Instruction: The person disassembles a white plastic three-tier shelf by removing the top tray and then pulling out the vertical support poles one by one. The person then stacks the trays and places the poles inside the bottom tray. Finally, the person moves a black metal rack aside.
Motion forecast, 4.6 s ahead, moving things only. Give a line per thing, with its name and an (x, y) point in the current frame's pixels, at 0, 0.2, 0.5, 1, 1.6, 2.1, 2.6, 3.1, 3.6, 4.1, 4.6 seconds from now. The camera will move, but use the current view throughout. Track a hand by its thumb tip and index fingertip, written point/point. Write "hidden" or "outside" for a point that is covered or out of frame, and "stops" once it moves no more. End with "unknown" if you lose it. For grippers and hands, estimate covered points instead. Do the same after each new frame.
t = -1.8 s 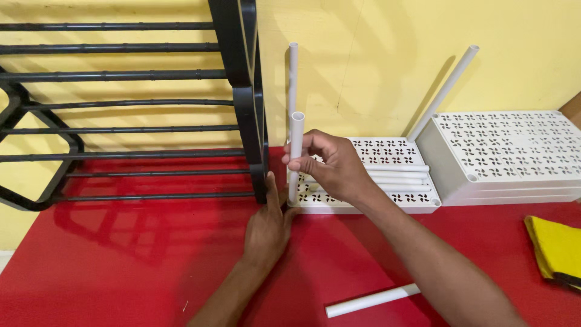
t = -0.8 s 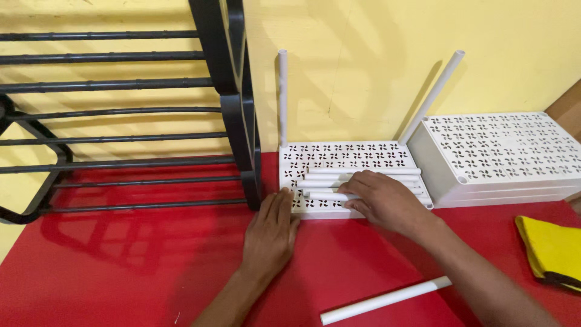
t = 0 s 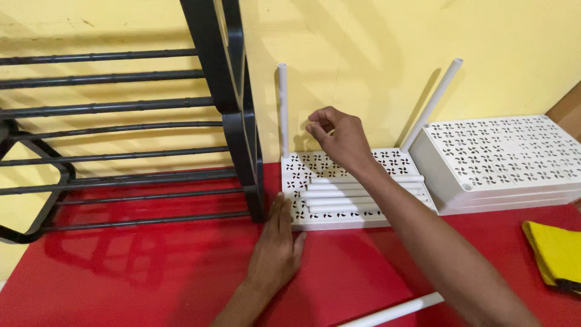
left hand: (304, 234)/(286, 200) (306, 232)/(285, 200) (302, 229)/(285, 198) (302, 229)/(286, 199) (306, 228)/(288, 200) (306, 226)/(288, 199) (306, 226)/(287, 201) (306, 226)/(286, 199) (293, 227)/(287, 199) (297, 228)/(286, 202) (301, 223)/(288, 200)
right hand: (307, 125)/(312, 119) (280, 119)/(300, 113) (276, 107)/(294, 109) (283, 108)/(293, 109) (273, 81)/(269, 81) (274, 79)/(277, 81) (273, 87)/(281, 84) (264, 83)/(285, 84) (277, 82)/(288, 80) (283, 89)/(284, 82) (277, 78)/(291, 78)

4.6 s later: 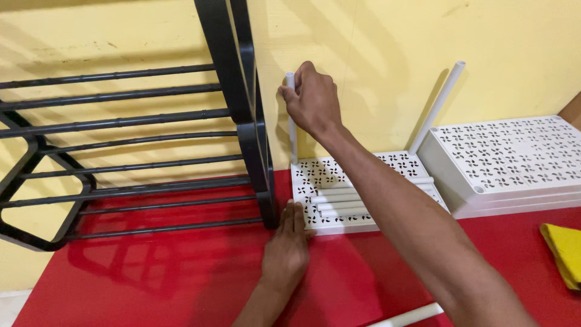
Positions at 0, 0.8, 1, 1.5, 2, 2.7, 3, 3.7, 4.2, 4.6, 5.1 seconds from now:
white plastic pole: (292, 119) (368, 151) (371, 169) (366, 177) hidden hidden hidden hidden hidden hidden hidden
white plastic pole: (437, 108) (437, 108) (437, 108) (437, 108) (441, 109) (448, 106) (442, 105) (437, 103) (450, 91) (391, 145) (366, 167)
left hand: (309, 229)/(295, 206) (306, 229)/(290, 205) (308, 231)/(290, 206) (306, 245)/(308, 198) (387, 175)/(362, 162) (383, 186)/(362, 165) (381, 185)/(362, 163) (380, 184)/(362, 163) (380, 182)/(362, 163) (317, 163)/(309, 155) (302, 186)/(303, 174)
right hand: (282, 87)/(296, 88) (332, 156)/(317, 146) (328, 174)/(320, 160) (411, 107)/(411, 98) (422, 94)/(439, 93) (434, 88)/(433, 89) (433, 90)/(435, 88) (428, 84)/(444, 87) (435, 79)/(432, 61) (364, 153)/(360, 143) (344, 172)/(343, 166)

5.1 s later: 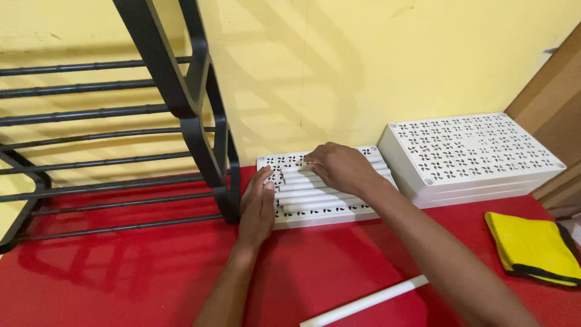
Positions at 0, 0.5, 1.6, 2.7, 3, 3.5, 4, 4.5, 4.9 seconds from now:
white plastic pole: (365, 302) (367, 312) (341, 206) (338, 200) (338, 200) (338, 200) (338, 200) hidden hidden
left hand: (268, 183)/(271, 172) (278, 187)/(277, 176) (273, 177)/(278, 166) (277, 174)/(283, 162) (274, 175)/(281, 161) (280, 182)/(278, 168) (294, 225)/(264, 199) (282, 232)/(270, 226) (280, 241)/(265, 236)
right hand: (310, 170)/(310, 164) outside/(358, 313) (357, 214)/(348, 206) (364, 165)/(374, 147) (363, 155)/(371, 146) (395, 178)/(393, 164) (410, 218)/(411, 203) (407, 216)/(410, 205) (416, 215)/(413, 204)

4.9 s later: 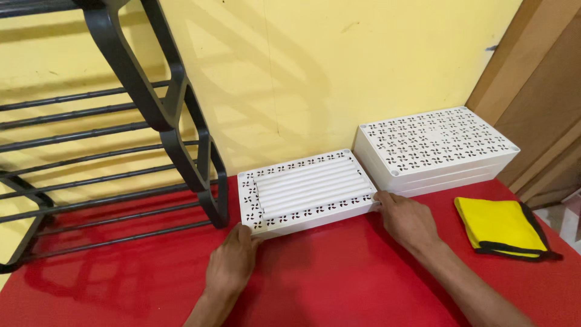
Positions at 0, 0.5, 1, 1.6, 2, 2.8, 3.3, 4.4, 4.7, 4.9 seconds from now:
white perforated plastic tray: (308, 192) (313, 179) (370, 155) (432, 135) (439, 132) (449, 129) (449, 139) stops
bunch of white plastic poles: (312, 187) (319, 174) (371, 149) (426, 132) (429, 131) (435, 129) (440, 135) stops
left hand: (260, 239)/(246, 235) (259, 236)/(243, 226) (321, 204)/(301, 198) (390, 179)/(369, 171) (404, 178)/(386, 168) (410, 174)/(395, 157) (414, 171)/(387, 141) (353, 191)/(342, 162) (278, 233)/(277, 211) (211, 235)/(205, 220)
right hand: (383, 207)/(380, 197) (408, 198)/(400, 184) (461, 171)/(461, 159) (516, 151)/(513, 141) (516, 148)/(516, 138) (521, 144)/(526, 135) (527, 146)/(530, 137) (458, 168)/(454, 149) (376, 191)/(364, 176) (326, 211)/(313, 197)

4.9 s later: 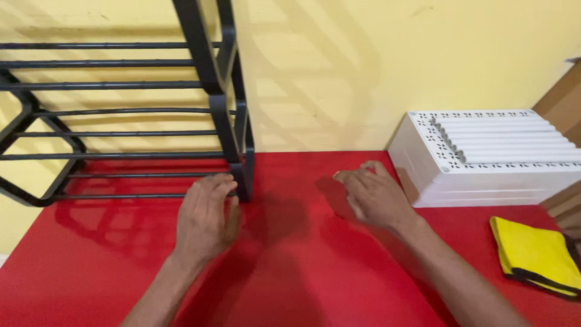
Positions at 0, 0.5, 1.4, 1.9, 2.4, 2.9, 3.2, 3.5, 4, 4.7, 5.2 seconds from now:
left hand: (235, 199)/(231, 182) (173, 170)/(161, 150) (186, 151)/(176, 137) (223, 158)/(221, 144) (214, 186)/(215, 175) (231, 192)/(229, 185) (234, 192)/(234, 184) (235, 191)/(234, 183) (238, 191)/(235, 184) (234, 189)/(240, 177) (207, 184)/(206, 170)
right hand: (349, 193)/(338, 177) (242, 192)/(248, 167) (239, 182)/(243, 174) (258, 151)/(255, 153) (244, 200)/(250, 184) (244, 197)/(247, 183) (241, 194)/(249, 185) (241, 193)/(246, 182) (242, 192)/(245, 182) (241, 192)/(242, 181) (242, 195)/(246, 189)

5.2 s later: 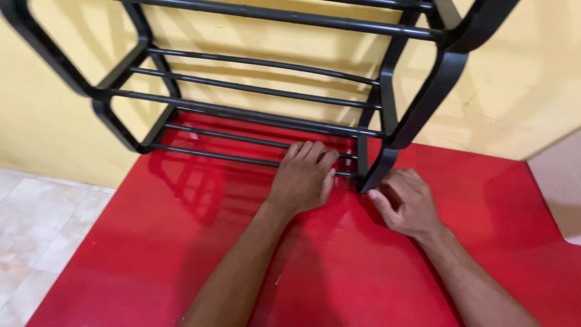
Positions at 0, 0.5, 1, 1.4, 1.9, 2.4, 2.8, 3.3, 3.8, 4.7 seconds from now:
thin black rack rod: (254, 161) (254, 161) (254, 161) (255, 168) (256, 176) stops
left hand: (331, 173)/(333, 156) (146, 163)/(136, 164) (146, 152)/(138, 147) (146, 153)/(136, 151) (150, 151)/(135, 148) (145, 147)/(138, 149) (148, 147)/(138, 146) (148, 149)/(139, 150) stops
right hand: (374, 192)/(379, 185) (315, 208)/(318, 207) (250, 171)/(251, 160) (250, 170)/(253, 167) (260, 183)/(263, 173) (240, 185)/(242, 175) (247, 181)/(252, 172) (215, 145)/(217, 133) (218, 136)/(223, 139) (195, 138)/(228, 148)

